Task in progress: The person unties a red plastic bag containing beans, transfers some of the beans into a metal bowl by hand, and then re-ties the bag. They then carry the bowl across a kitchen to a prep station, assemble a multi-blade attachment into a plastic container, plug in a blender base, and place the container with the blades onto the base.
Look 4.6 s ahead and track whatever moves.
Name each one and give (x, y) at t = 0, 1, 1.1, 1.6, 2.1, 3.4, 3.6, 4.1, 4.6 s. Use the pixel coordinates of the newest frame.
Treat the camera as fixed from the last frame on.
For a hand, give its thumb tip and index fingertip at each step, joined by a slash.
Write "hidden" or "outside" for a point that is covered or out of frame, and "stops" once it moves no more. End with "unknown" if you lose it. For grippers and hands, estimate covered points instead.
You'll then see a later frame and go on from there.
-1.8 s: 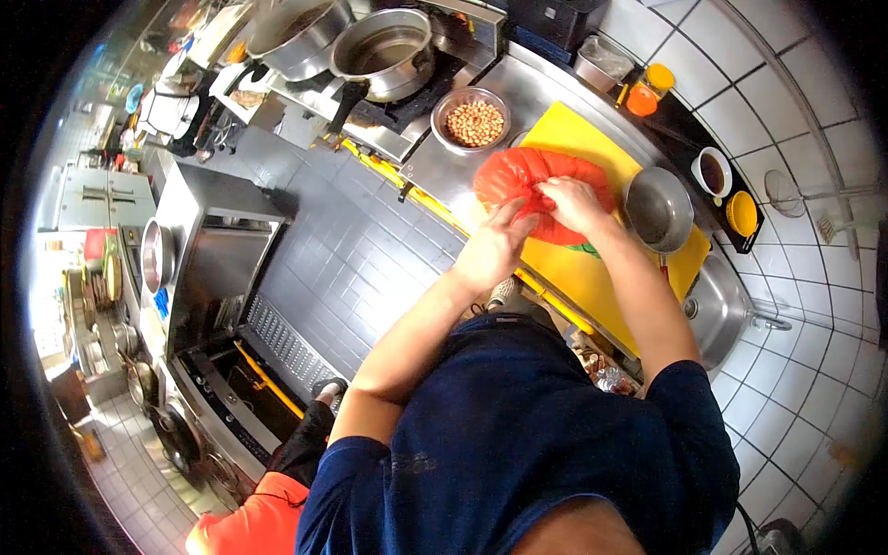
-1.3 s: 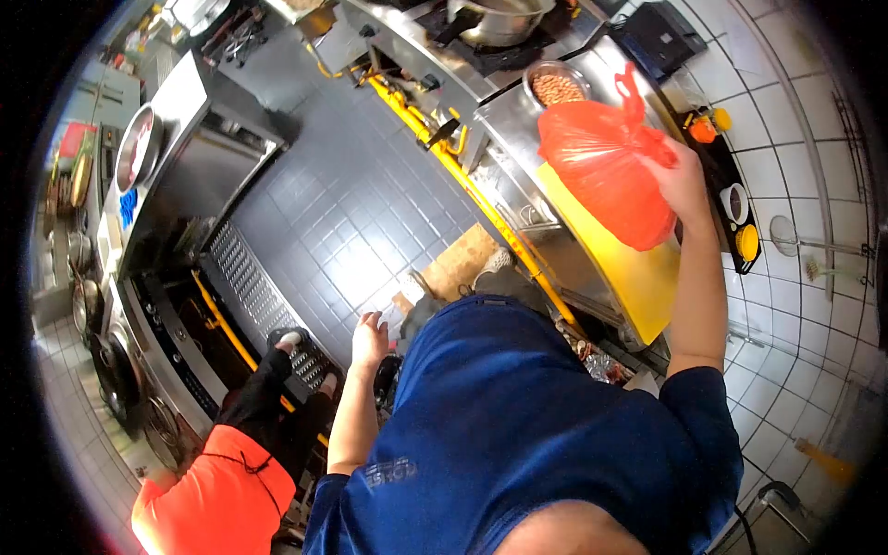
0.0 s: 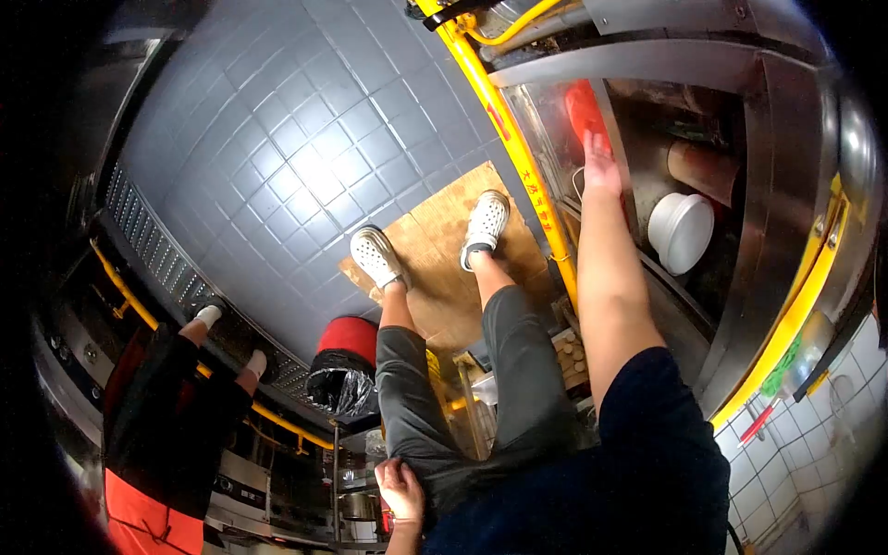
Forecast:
left hand: (402, 467)/(399, 459) (373, 523)/(368, 512) (363, 514)/(355, 504) (190, 447)/(189, 433) unknown
right hand: (615, 152)/(609, 136) (846, 180)/(827, 171) (844, 196)/(830, 184) (825, 460)/(865, 334) unknown

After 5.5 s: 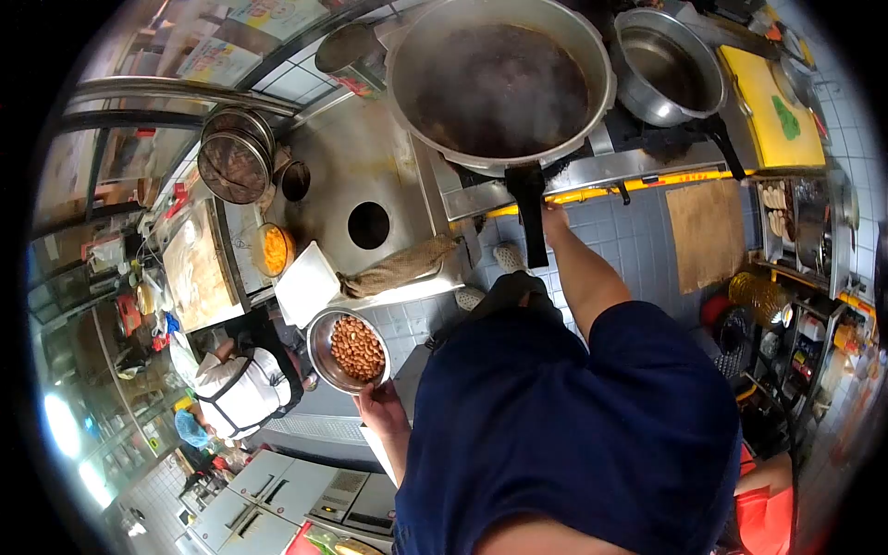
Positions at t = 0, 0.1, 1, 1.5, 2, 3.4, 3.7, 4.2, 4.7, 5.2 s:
metal bowl of beans: (350, 350) (352, 350) (341, 352) (297, 361) (273, 379) (292, 480) (303, 500) (312, 517) (289, 523) (250, 507)
left hand: (370, 386)/(355, 372) (372, 385)/(358, 373) (358, 386)/(346, 374) (310, 391)/(300, 378) (282, 404)/(278, 396) (302, 483)/(301, 485) (308, 501)/(312, 503) (313, 518)/(320, 520) (295, 527)/(296, 527) (257, 513)/(256, 511)
right hand: (536, 206)/(536, 205) (536, 202)/(534, 201) (537, 206)/(537, 202) (495, 274)/(508, 264) (449, 318)/(460, 314) (283, 383)/(294, 379) (283, 416)/(289, 404) (277, 457)/(275, 449) (267, 457)/(266, 449) (263, 452)/(265, 445)

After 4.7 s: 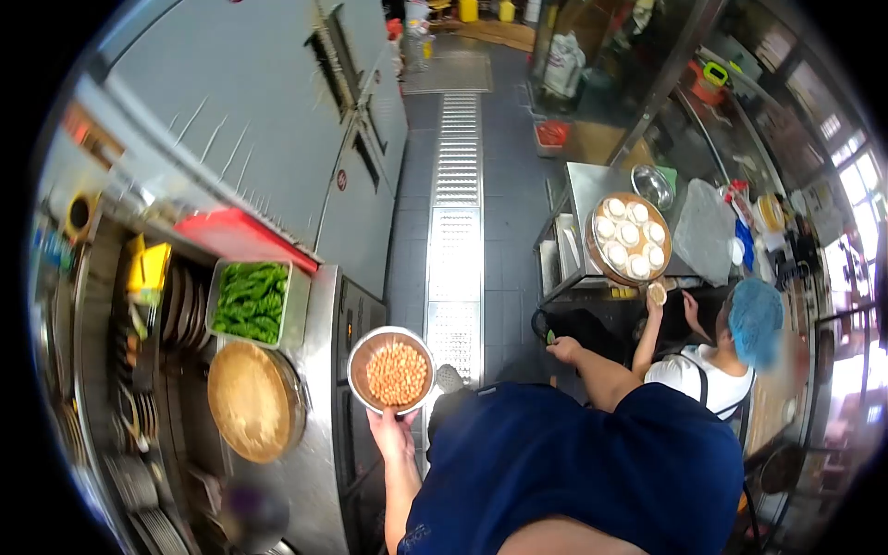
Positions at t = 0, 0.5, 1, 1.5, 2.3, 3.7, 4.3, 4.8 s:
metal bowl of beans: (391, 370) (412, 197) (415, 107) (470, 34) (550, 24) (586, 36) (601, 47) (625, 68)
left hand: (393, 406)/(376, 389) (396, 223)/(394, 210) (404, 122)/(399, 118) (454, 38)/(457, 36) (535, 20)/(539, 22) (573, 25)/(580, 30) (592, 36)/(599, 42) (624, 57)/(627, 64)
right hand: (546, 350)/(553, 347) (520, 303)/(525, 308) (518, 126)/(524, 130) (534, 119)/(546, 132) (589, 76)/(583, 97) (598, 74)/(599, 83) (588, 61)/(582, 72) (613, 68)/(616, 72)

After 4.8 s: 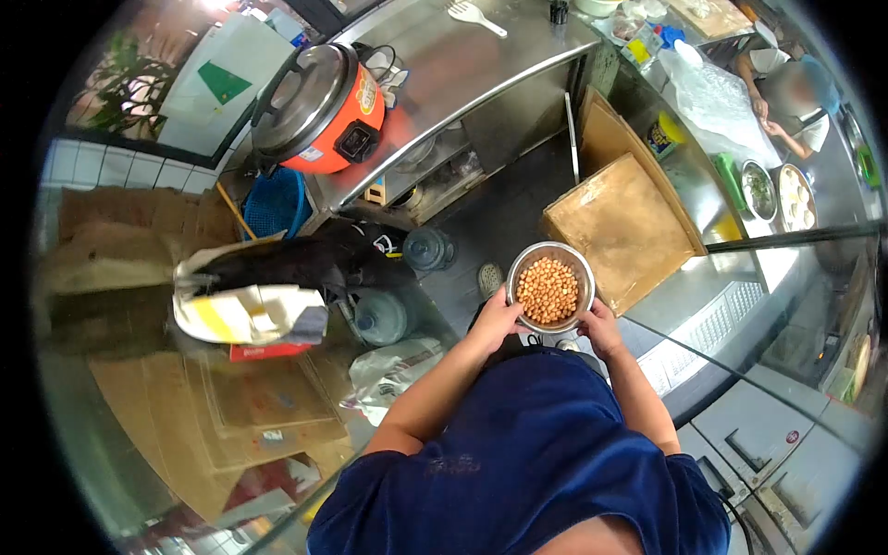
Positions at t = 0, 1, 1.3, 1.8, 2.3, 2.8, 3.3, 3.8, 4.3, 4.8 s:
metal bowl of beans: (549, 287) (541, 209) (509, 100) (479, 46) stops
clear plastic blender container: hidden hidden (441, 202) (451, 179) (549, 181) (642, 295) (640, 310) (628, 297) (619, 298) (612, 296)
round clear plastic lid: hidden hidden (449, 214) (467, 201) (551, 200) (618, 265) (619, 275) (613, 267) (609, 273) (603, 274)
left hand: (526, 303)/(527, 285) (405, 179)/(409, 176) (419, 228)/(422, 228) (408, 207)/(415, 201) (491, 185)/(502, 181) (588, 280)/(603, 258) (585, 291)/(591, 271) (569, 272)/(578, 264) (542, 264)/(553, 273) (542, 261)/(555, 276)
right hand: (578, 311)/(573, 301) (559, 245)/(561, 238) (521, 116)/(522, 115) (491, 77)/(514, 75) (621, 198)/(608, 182) (694, 342)/(681, 305) (690, 353)/(680, 317) (679, 333)/(669, 305) (676, 328)/(683, 304) (677, 323)/(677, 296)

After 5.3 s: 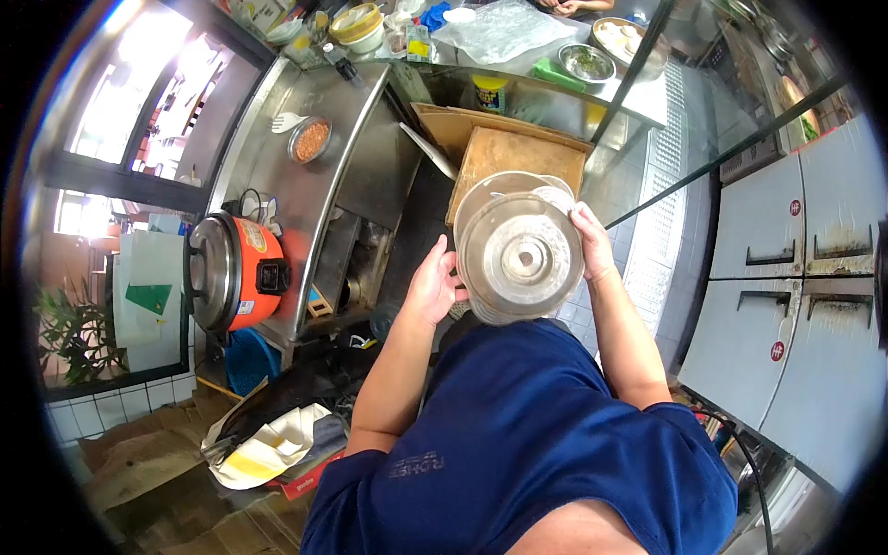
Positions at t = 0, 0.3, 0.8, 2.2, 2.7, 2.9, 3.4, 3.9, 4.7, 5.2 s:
clear plastic blender container: (512, 230) (502, 232) (452, 196) (409, 228) (510, 345) (536, 387) (590, 511) outside outside outside
round clear plastic lid: (523, 257) (553, 244) (610, 221) (518, 172) (518, 172) (518, 172) (518, 172) hidden hidden hidden
multi-blade attachment: hidden (498, 244) (439, 195) (399, 230) (514, 353) (546, 391) (595, 508) outside outside outside
left hand: (443, 240)/(473, 250) (466, 256)/(469, 256) (420, 246)/(421, 244) (401, 271)/(403, 271) (529, 380)/(529, 386) (559, 415)/(557, 415) (617, 508)/(622, 512) (627, 549)/(625, 548) outside outside
right hand: (574, 211)/(568, 214) (583, 206)/(568, 201) (594, 215)/(585, 224) (425, 219)/(426, 203) (516, 347)/(511, 341) (543, 388)/(538, 380) (592, 508)/(589, 503) outside outside outside

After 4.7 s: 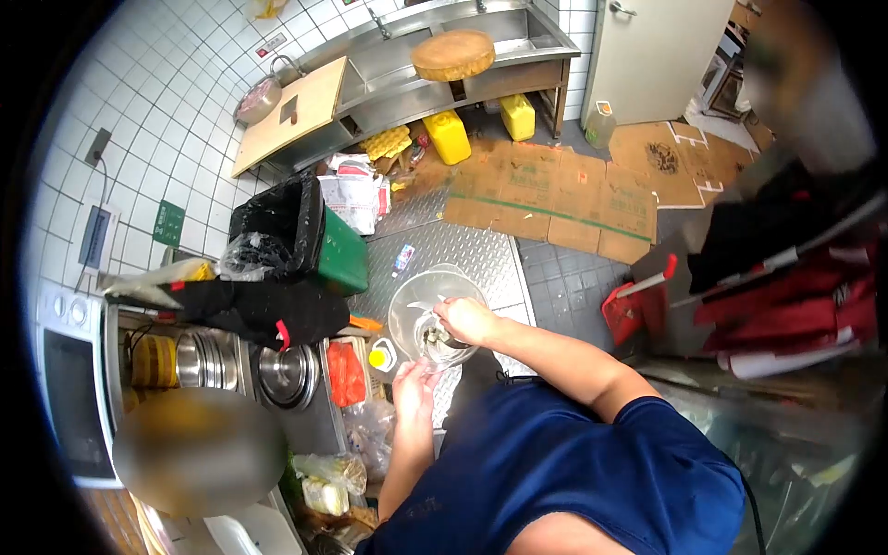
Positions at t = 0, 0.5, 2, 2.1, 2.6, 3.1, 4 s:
clear plastic blender container: (437, 315) (384, 140) outside outside outside outside (260, 49)
multi-blade attachment: (434, 327) (380, 150) outside outside (340, 1) (355, 2) (372, 3)
left hand: (422, 359)/(416, 363) (369, 167)/(364, 167) outside outside (294, 6)/(293, 5) (281, 3)/(282, 3) (258, 59)/(260, 63)
right hand: (444, 321)/(445, 316) (389, 146)/(392, 143) outside outside (360, 3)/(360, 5) (377, 1)/(376, 2) outside/(380, 1)

